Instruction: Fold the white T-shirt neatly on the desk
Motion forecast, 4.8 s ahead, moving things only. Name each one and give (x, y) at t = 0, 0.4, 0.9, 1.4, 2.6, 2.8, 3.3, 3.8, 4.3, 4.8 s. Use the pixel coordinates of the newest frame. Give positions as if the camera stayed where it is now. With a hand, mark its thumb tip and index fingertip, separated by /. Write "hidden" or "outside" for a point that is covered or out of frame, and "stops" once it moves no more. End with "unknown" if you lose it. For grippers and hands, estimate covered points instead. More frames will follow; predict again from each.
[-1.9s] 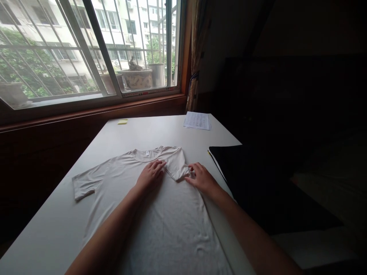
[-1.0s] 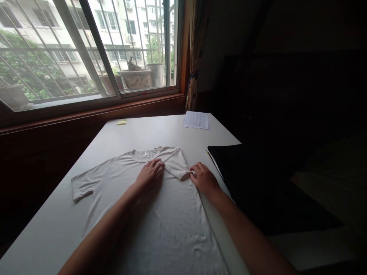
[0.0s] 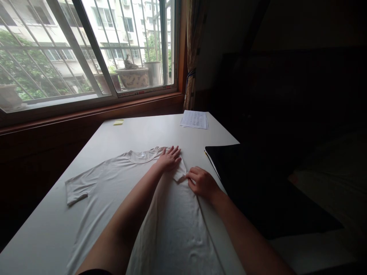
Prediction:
left hand: (180, 159)/(182, 150) (177, 159)/(181, 154) (176, 158)/(180, 151) (171, 156)/(176, 152) (178, 162)/(183, 155) (180, 166)/(183, 157) (180, 163)/(182, 152) (181, 160)/(181, 150) (158, 156)/(158, 147) unknown
right hand: (190, 179)/(186, 180) (181, 184)/(175, 183) (187, 179)/(182, 179) (191, 175)/(190, 176) (182, 185)/(181, 171) (181, 189)/(180, 173) (181, 191)/(181, 174) (181, 192)/(181, 174) (182, 192)/(181, 176) (181, 187)/(180, 172)

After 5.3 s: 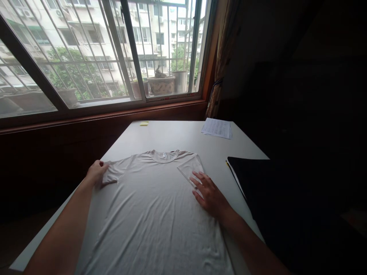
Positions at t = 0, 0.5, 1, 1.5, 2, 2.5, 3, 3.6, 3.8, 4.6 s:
white T-shirt: (160, 209) (160, 210) (160, 210) (157, 212) (153, 210) (152, 209) (151, 210) (152, 212) (152, 211) (156, 208)
left hand: (108, 164)/(104, 165) (128, 161)/(130, 155) (121, 187)/(119, 179) (118, 183)/(120, 182) (117, 183)/(118, 184) (116, 184)/(116, 185) (116, 185)/(116, 186) (116, 186)/(116, 186) (116, 184)/(117, 183) (148, 170)/(148, 160)
right hand: (195, 191)/(189, 179) (195, 193)/(187, 182) (189, 194)/(181, 187) (152, 170)/(147, 168) (134, 161)/(132, 159) (136, 159)/(132, 158) (125, 175)/(127, 170) (130, 186)/(129, 186) (130, 191)/(126, 188) (183, 217)/(180, 195)

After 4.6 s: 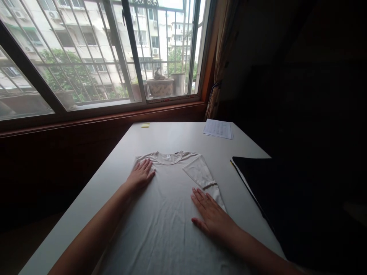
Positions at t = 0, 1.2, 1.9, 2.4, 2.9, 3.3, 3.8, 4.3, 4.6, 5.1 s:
white T-shirt: (165, 212) (152, 206) (165, 201) (169, 197) (164, 191) (162, 191) (171, 194) (172, 197) (173, 200) (174, 202)
left hand: (154, 172)/(153, 162) (131, 164)/(128, 156) (126, 172)/(117, 168) (154, 163)/(154, 155) (149, 156)/(147, 149) (145, 156)/(141, 150) (145, 165)/(138, 159) (116, 207)/(116, 192) (111, 222)/(110, 205) (113, 234)/(117, 214)
right hand: (193, 219)/(189, 196) (179, 233)/(176, 206) (208, 196)/(204, 179) (210, 230)/(213, 205) (209, 199)/(208, 180) (189, 226)/(190, 199) (216, 235)/(207, 202) (218, 240)/(213, 210) (221, 242)/(214, 213) (222, 243)/(215, 215)

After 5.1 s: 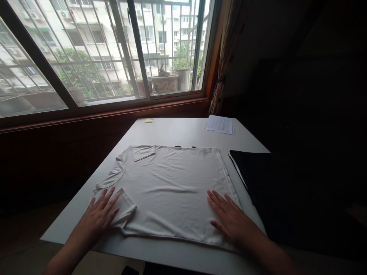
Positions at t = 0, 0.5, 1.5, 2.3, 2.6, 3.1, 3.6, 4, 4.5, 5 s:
left hand: (118, 209)/(121, 194) (128, 212)/(131, 194) (137, 223)/(139, 200) (142, 196)/(144, 179) (155, 158)/(152, 152) (165, 150)/(161, 145) (183, 159)/(182, 151) (184, 157)/(184, 149) (155, 148)/(151, 143) unknown
right hand: (211, 222)/(206, 198) (191, 232)/(184, 206) (196, 235)/(187, 209) (209, 219)/(205, 196) (210, 218)/(208, 196) unknown

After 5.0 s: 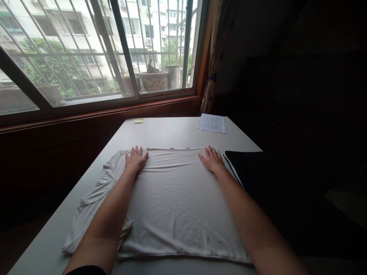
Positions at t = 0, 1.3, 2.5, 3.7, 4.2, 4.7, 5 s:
white T-shirt: (163, 190) (166, 190) (166, 195) (166, 195) (163, 206) (160, 221) (162, 193)
right hand: (199, 154)/(206, 148) (198, 173)/(200, 160) (263, 264)/(258, 268) (275, 266)/(263, 254) unknown

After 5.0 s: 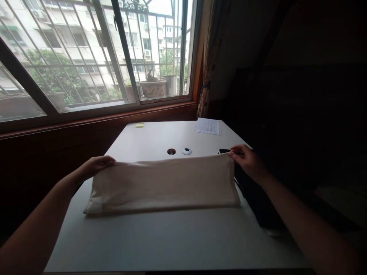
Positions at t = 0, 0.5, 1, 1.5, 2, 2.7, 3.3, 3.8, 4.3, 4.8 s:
white T-shirt: (165, 186) (165, 184) (164, 185) (162, 199) (163, 198) (162, 197) (162, 197) (160, 194) stops
left hand: (114, 164)/(114, 164) (123, 164)/(122, 163) (122, 169)/(120, 168) (108, 183)/(107, 183) (107, 185)/(106, 184) (104, 181)/(102, 174) (134, 182)/(134, 171) (133, 178)/(133, 167) (138, 176)/(139, 165) (147, 182)/(149, 170)
right hand: (229, 153)/(231, 150) (214, 157)/(211, 155) (204, 162)/(205, 162) (206, 170)/(206, 168) (141, 179)/(137, 174) (150, 173)/(145, 169) (210, 166)/(210, 164) (210, 165)/(212, 158) (216, 166)/(218, 159) (224, 187)/(228, 176)

